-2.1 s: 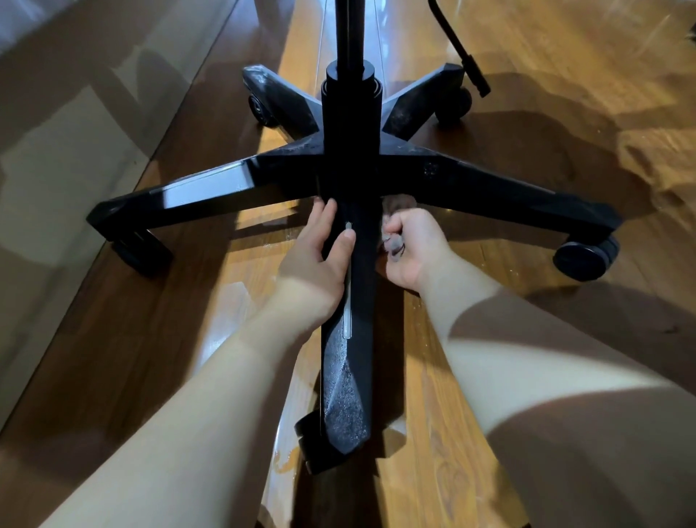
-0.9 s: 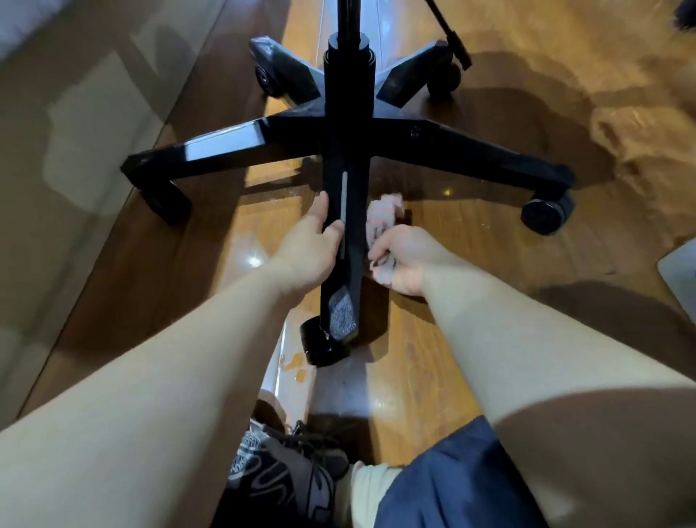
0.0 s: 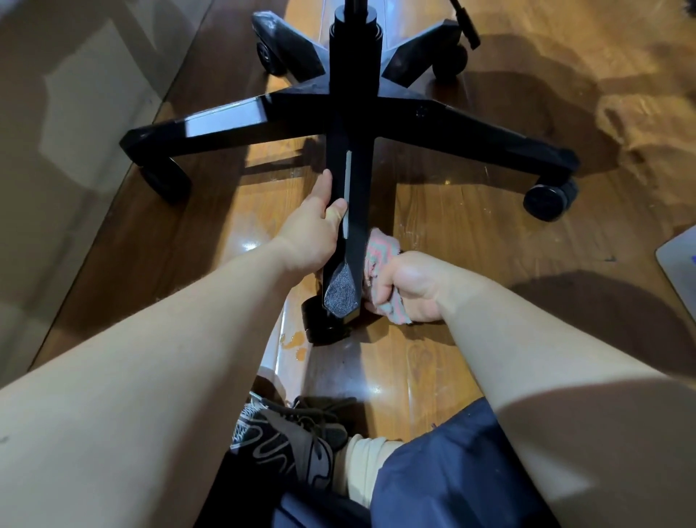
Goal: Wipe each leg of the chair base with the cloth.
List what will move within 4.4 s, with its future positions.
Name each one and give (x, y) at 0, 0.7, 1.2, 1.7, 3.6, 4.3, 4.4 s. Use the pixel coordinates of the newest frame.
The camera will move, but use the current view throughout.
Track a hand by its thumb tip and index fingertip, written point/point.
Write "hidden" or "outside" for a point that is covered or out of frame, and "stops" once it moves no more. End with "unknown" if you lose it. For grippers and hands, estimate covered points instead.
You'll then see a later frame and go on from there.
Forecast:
pink and grey striped cloth: (381, 270) (384, 202) (281, 147) (316, 147) (314, 157) (317, 147) (322, 148)
left hand: (339, 200)/(327, 168) (379, 193)/(376, 193) (280, 166)/(295, 152) (321, 148)/(323, 141) (313, 140)/(325, 138) (319, 112)/(338, 123) (328, 104)/(341, 126)
right hand: (386, 300)/(377, 287) (383, 254)/(361, 207) (351, 146)/(360, 117) (345, 152)/(361, 115) stops

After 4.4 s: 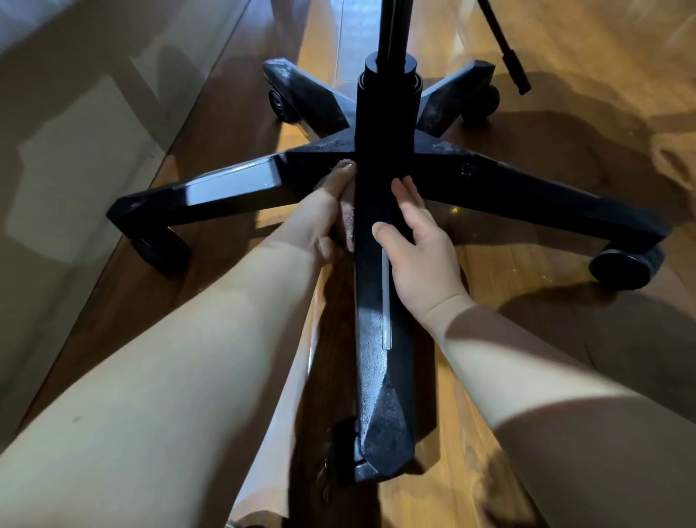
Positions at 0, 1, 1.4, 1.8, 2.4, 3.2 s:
pink and grey striped cloth: (347, 212) (342, 250) (337, 298) (341, 325) (339, 382) (357, 388)
left hand: (356, 164)/(369, 185) (354, 250)/(364, 249) (345, 309)/(361, 309) (355, 343)/(371, 337) (335, 397)/(358, 391) (354, 413)/(355, 412)
right hand: (378, 222)/(394, 178) (378, 220)/(392, 176) (379, 218)/(393, 176) (370, 237)/(396, 187) (378, 262)/(400, 213) (428, 368)/(411, 375)

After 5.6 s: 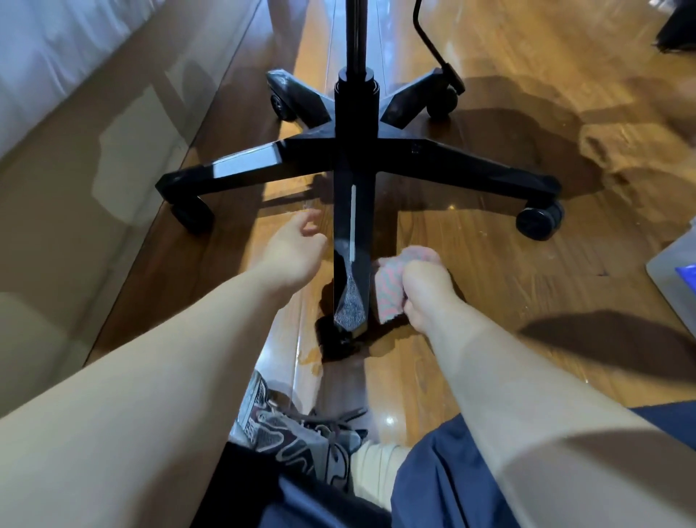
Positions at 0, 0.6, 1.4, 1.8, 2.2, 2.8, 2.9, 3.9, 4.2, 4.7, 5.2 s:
pink and grey striped cloth: (396, 281) (389, 239) (380, 188) (386, 179) (389, 232) (376, 189) (387, 224) (385, 230) (372, 310) (367, 342) (396, 281)

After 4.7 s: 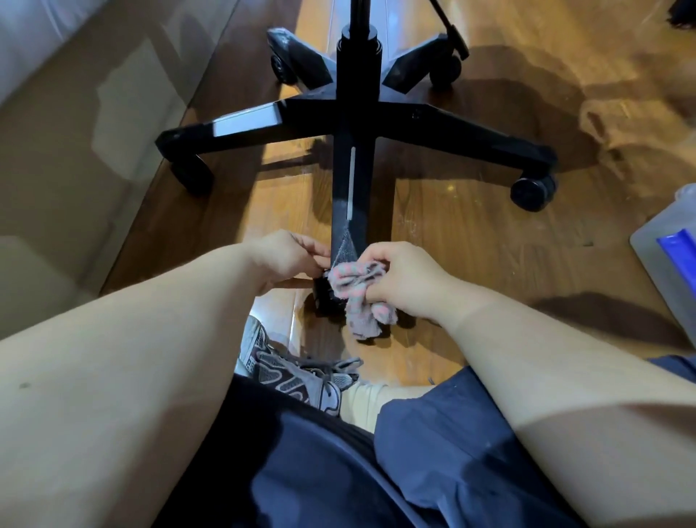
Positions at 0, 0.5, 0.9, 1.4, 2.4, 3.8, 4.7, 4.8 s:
pink and grey striped cloth: (361, 294) (391, 241) (348, 225) (343, 229) (350, 262) (373, 279) stops
black wheeled office chair: (357, 99) (357, 99) (357, 99) (357, 99) (361, 89) stops
left hand: (317, 277)/(334, 265) (327, 271)/(338, 246) (349, 224)/(347, 220) (335, 225)/(330, 244) (330, 251)/(335, 249) (351, 284)/(343, 285) (360, 292)/(348, 278) (358, 290)/(344, 277)
right hand: (369, 291)/(361, 283) (397, 255)/(393, 243) (367, 251)/(348, 203) (377, 235)/(370, 220) (374, 232)/(368, 229) (385, 286)/(378, 277) (364, 298)/(377, 273) (364, 302)/(374, 276)

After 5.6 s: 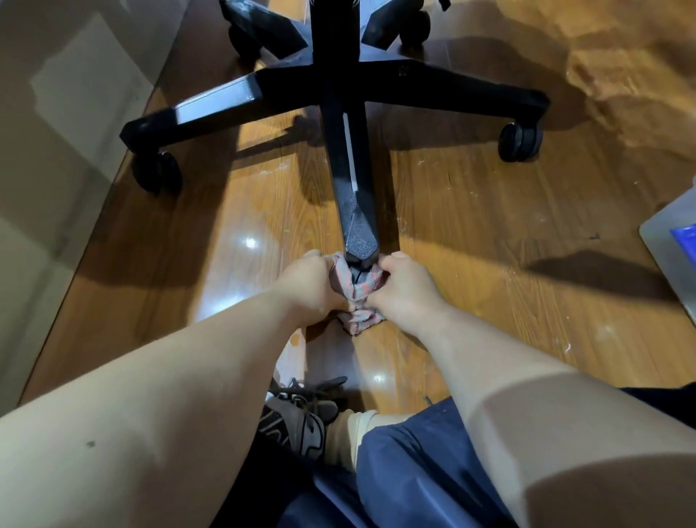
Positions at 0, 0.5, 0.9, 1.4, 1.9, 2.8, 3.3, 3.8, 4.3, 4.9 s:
pink and grey striped cloth: (357, 291) (369, 297) (388, 270) (386, 281) (378, 304) (319, 239) (337, 269) (353, 251) (348, 255) (344, 223)
left hand: (355, 303)/(339, 285) (359, 317)/(346, 316) (324, 284)/(343, 264) (346, 297)/(341, 272) (341, 299)/(338, 276) (306, 240)/(306, 229) (350, 264)/(328, 264) (353, 232)/(336, 235) (351, 255)/(339, 247) (312, 194)/(317, 189)
right hand: (373, 296)/(366, 275) (395, 286)/(388, 290) (394, 255)/(390, 243) (397, 282)/(381, 269) (385, 288)/(361, 276) (387, 236)/(385, 211) (390, 236)/(384, 226) (378, 238)/(378, 231) (372, 277)/(357, 246) (378, 212)/(379, 193)

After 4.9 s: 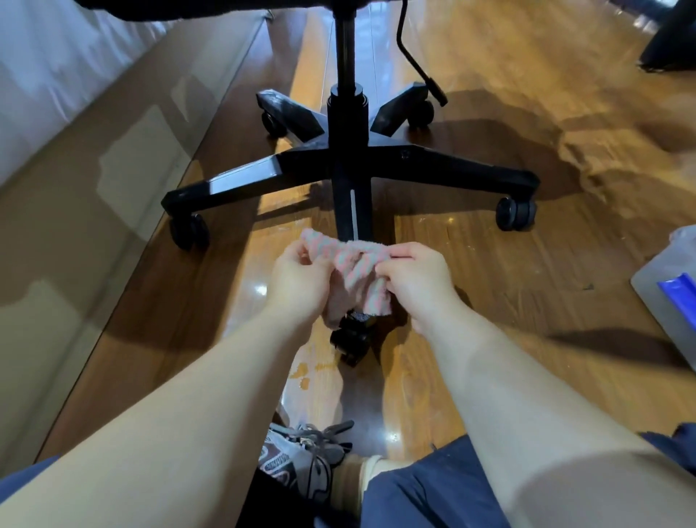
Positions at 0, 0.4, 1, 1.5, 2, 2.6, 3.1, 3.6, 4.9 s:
pink and grey striped cloth: (351, 274) (324, 289) (342, 264) (336, 288) (311, 306) (244, 256) (269, 297) (301, 348) (400, 364)
black wheeled office chair: (348, 146) (347, 145) (348, 141) (351, 141) (364, 134) (381, 130) (374, 142) (372, 152) (374, 162)
left hand: (324, 250)/(329, 246) (286, 241)/(314, 253) (300, 233)/(298, 226) (287, 245)/(296, 242) (312, 266)/(307, 249) (273, 214)/(256, 209) unknown
right hand: (382, 265)/(383, 249) (335, 294)/(383, 261) (362, 216)/(361, 243) (365, 259)/(390, 224) (386, 238)/(414, 206) (420, 226)/(442, 202) (445, 234)/(465, 203) (357, 54)/(392, 45) outside/(293, 21)

